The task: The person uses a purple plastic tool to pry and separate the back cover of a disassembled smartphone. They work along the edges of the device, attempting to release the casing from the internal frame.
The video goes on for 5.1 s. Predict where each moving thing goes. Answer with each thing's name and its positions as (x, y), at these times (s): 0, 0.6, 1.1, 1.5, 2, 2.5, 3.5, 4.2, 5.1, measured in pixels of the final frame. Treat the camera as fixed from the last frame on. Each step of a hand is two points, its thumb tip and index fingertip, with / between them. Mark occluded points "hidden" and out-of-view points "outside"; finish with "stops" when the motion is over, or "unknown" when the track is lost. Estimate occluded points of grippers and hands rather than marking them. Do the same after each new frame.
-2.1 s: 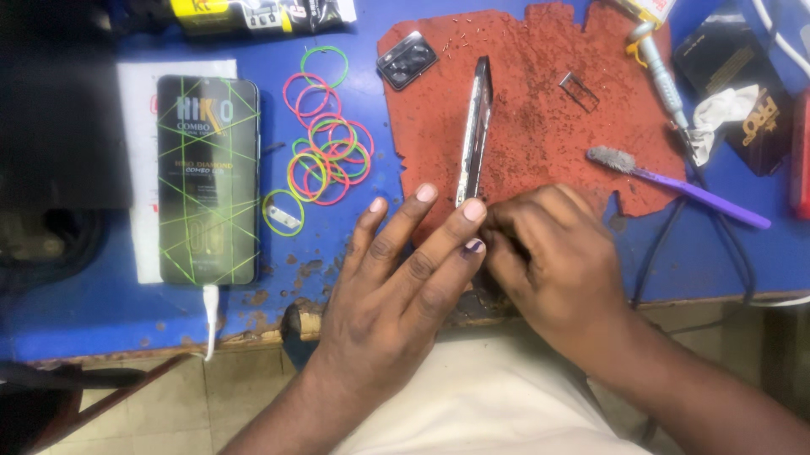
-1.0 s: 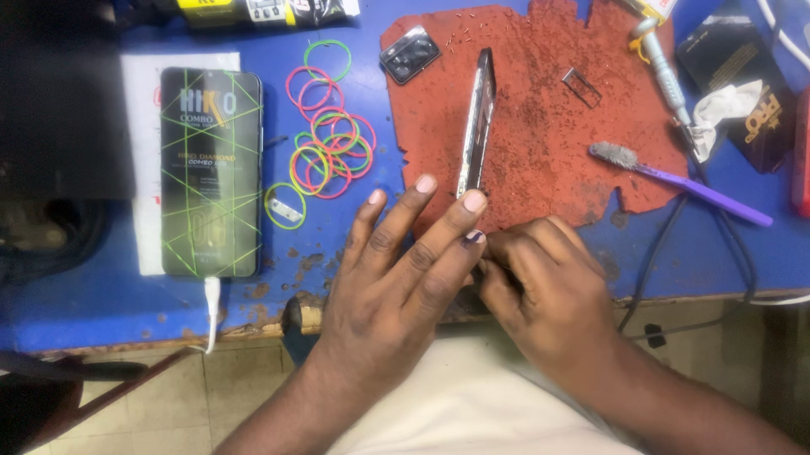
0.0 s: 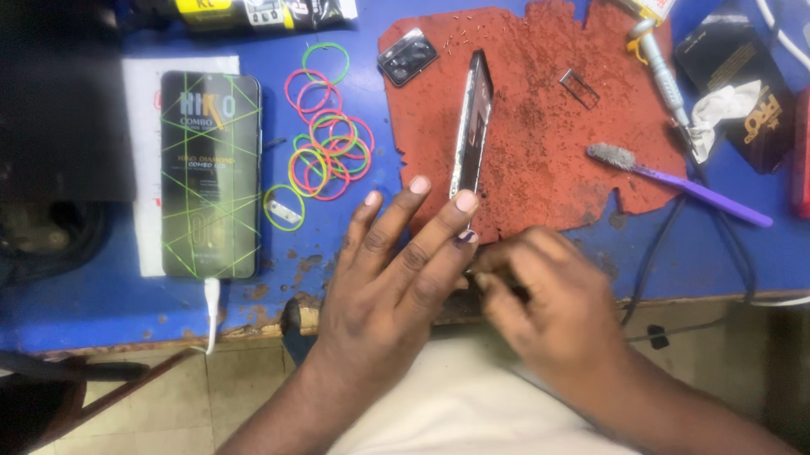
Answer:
disassembled smartphone body: (471, 142) (442, 165) (419, 189) (511, 212) (465, 184) (474, 181) (427, 198) (399, 206) (373, 232)
purple toothbrush: (681, 183) (681, 183) (681, 183) (681, 183) (663, 180) (493, 274) (631, 159) (594, 259) (659, 184)
thin metal blade: (468, 272) (558, 209) (534, 232) (544, 235) (560, 238) stops
left hand: (452, 265)/(467, 235) (440, 277)/(400, 225) (363, 277)/(338, 214) (422, 320)/(391, 138) (409, 289)/(361, 120) (468, 309)/(389, 157) (377, 308)/(309, 153) (330, 305)/(268, 149) (289, 321)/(234, 161)
right hand: (493, 281)/(491, 265) (564, 222)/(570, 202) (536, 234)/(550, 208) (574, 222)/(582, 217) (654, 188)/(669, 165) (510, 292)/(527, 278) (632, 182)/(654, 174) (592, 267)/(608, 254) (644, 189)/(664, 175)

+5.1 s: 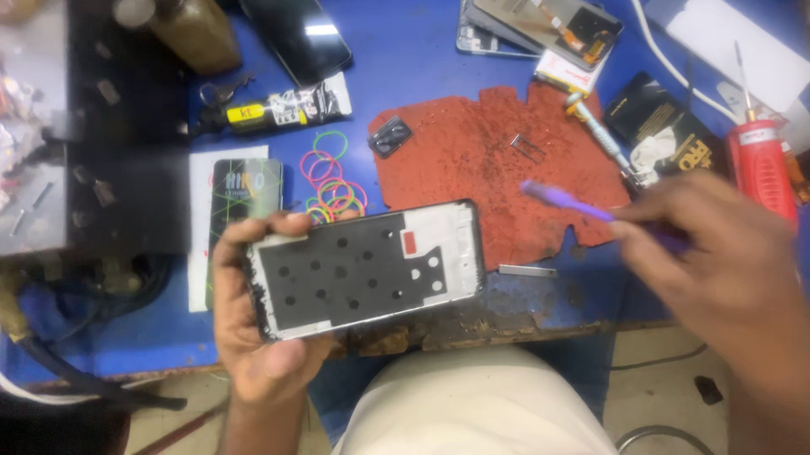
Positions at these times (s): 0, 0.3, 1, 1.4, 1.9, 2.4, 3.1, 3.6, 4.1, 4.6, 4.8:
disassembled smartphone body: (367, 270) (389, 269) (371, 256) (379, 264) (382, 268) (403, 268) (446, 177) (442, 179) (432, 188) (443, 173) (442, 177)
purple toothbrush: (614, 220) (606, 225) (601, 262) (642, 218) stops
thin metal blade: (526, 270) (526, 270) (526, 270) (526, 270) (514, 270) (501, 252) (482, 226) (470, 228) (476, 226) (472, 226) (472, 231)
left hand: (297, 341)/(262, 220) (314, 338)/(291, 221) (307, 330)/(269, 216) (313, 341)/(277, 224) (354, 360)/(301, 223) (392, 351)/(350, 204) (448, 143)/(447, 109) (446, 127)/(450, 111) (439, 206)/(416, 116) (436, 105)/(441, 107) (431, 124)/(432, 93)
right hand: (611, 226)/(625, 213) (615, 232)/(636, 221) (613, 277)/(606, 264) (649, 227)/(661, 218) (528, 283)/(534, 270) (533, 273)/(538, 261) (508, 229)/(503, 213) (496, 239)/(489, 223) stops

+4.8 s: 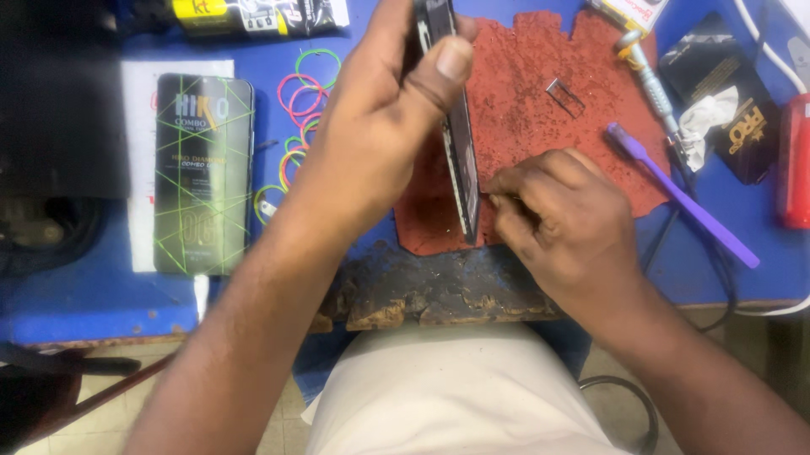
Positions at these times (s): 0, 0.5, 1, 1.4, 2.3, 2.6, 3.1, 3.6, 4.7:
disassembled smartphone body: (457, 124) (443, 157) (437, 133) (432, 127) (436, 238) (446, 244) (445, 233) (470, 228) (459, 234)
thin metal blade: (487, 195) (486, 202) (488, 193) (486, 191) (486, 218) (485, 218) (489, 223) (494, 195) (496, 199)
left hand: (455, 51)/(455, 8) (459, 216)/(425, 53) (435, 162)/(403, 25) (425, 75)/outside (468, 332)/(424, 183) (477, 337)/(441, 195) (474, 320)/(437, 208) (507, 303)/(494, 255) (482, 312)/(446, 291)
right hand: (503, 203)/(499, 184) (500, 216)/(499, 193) (507, 205)/(502, 187) (503, 203)/(498, 186) (498, 231)/(499, 213) (498, 226)/(501, 209) (500, 237)/(501, 219) (505, 211)/(507, 188) (503, 213)/(504, 194)

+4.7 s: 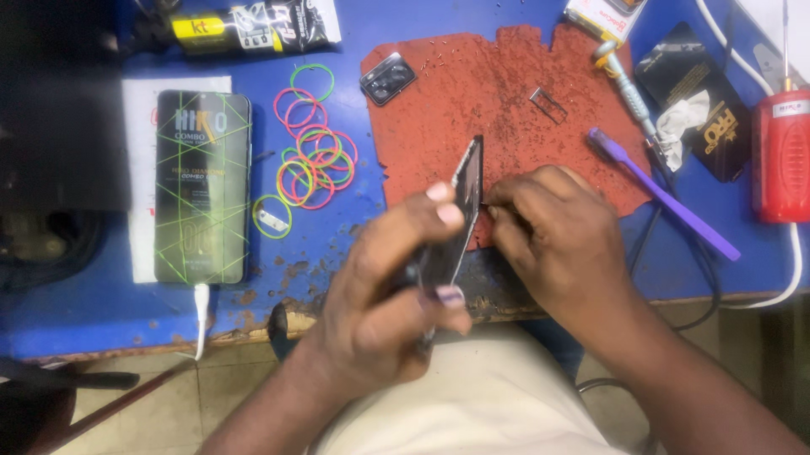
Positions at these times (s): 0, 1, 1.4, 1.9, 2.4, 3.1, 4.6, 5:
disassembled smartphone body: (452, 238) (445, 241) (434, 230) (470, 262) (469, 276) (468, 280) (341, 180) (290, 134)
purple toothbrush: (666, 196) (666, 196) (666, 196) (666, 196) (666, 196) (666, 196) (532, 234) (514, 260)
thin metal blade: (487, 205) (486, 196) (482, 199) (485, 209) (487, 206) (486, 219) hidden (515, 261)
left hand: (477, 313)/(441, 292) (482, 317)/(441, 297) (478, 299)/(420, 249) (478, 323)/(489, 370) (482, 363)/(488, 380) (475, 353)/(486, 384) (210, 186)/(257, 70) (134, 143)/(190, 33)
right hand: (495, 217)/(495, 199) (500, 203)/(501, 187) (495, 210)/(493, 191) (497, 221)/(499, 207) (497, 219)/(500, 205) (495, 231)/(498, 213) (522, 243)/(529, 227) (497, 277)/(488, 250)

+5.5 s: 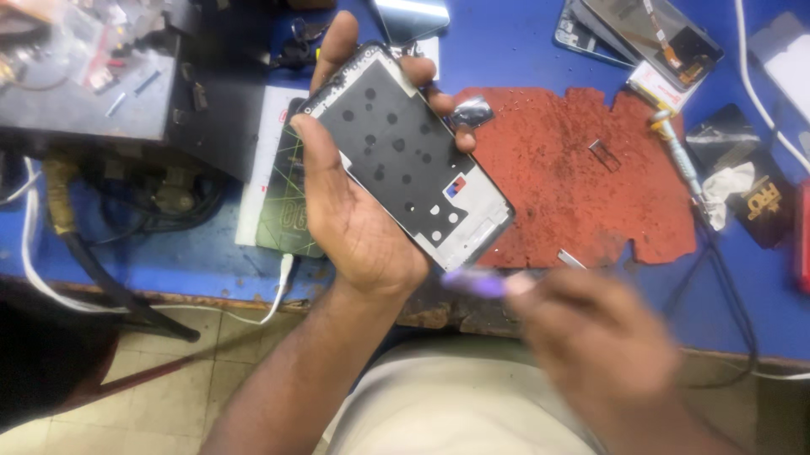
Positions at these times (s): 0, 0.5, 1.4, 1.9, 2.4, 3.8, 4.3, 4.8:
disassembled smartphone body: (408, 158) (448, 191) (472, 218) (471, 211) (473, 230) (474, 245) (443, 246) (437, 249)
purple toothbrush: (538, 291) (541, 183) (554, 167) (612, 209) (583, 178) (689, 222) (710, 236) (710, 236)
left hand: (293, 131)/(353, 66) (348, 158)/(411, 98) (486, 195)/(463, 104) (481, 190)/(472, 101) (488, 208)/(496, 126) (425, 159)/(492, 133) (374, 166)/(457, 139) (365, 175)/(445, 145)
right hand: (550, 265)/(564, 268) (541, 210)/(546, 187) (555, 195)/(561, 175) (612, 227)/(623, 207) (573, 179)/(566, 153) (669, 226)/(681, 220) (552, 276)/(558, 264) (584, 286)/(567, 252)

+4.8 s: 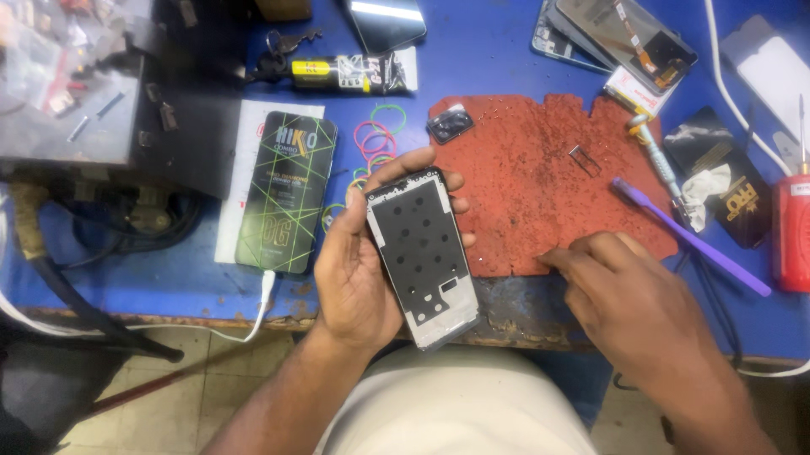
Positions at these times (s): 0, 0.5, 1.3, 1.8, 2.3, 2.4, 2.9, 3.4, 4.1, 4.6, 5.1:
disassembled smartphone body: (421, 259) (438, 262) (488, 266) (474, 262) (462, 262) (463, 261) (458, 261) (457, 264) (457, 263) (452, 266) (451, 269)
thin metal blade: (542, 259) (524, 249) (482, 225) (460, 218) (456, 215) (459, 212) (464, 203) (468, 203) (459, 213) (458, 203) (456, 217)
left hand: (346, 187)/(427, 154) (362, 195)/(441, 153) (432, 271)/(453, 190) (425, 280)/(455, 193) (425, 280)/(456, 195) (423, 280)/(456, 197) (426, 286)/(454, 201) (426, 291)/(456, 203) (447, 303)/(451, 202) (441, 304)/(447, 210) (448, 308)/(450, 212)
right hand: (571, 289)/(554, 256) (588, 260)/(591, 247) (498, 242)/(497, 225) (475, 236)/(478, 221) (471, 230)/(476, 218) (470, 229)/(478, 217) (471, 222)/(484, 216) (471, 222)/(489, 219) (470, 234)/(476, 223) (463, 228)/(479, 223) (463, 240)/(476, 231)

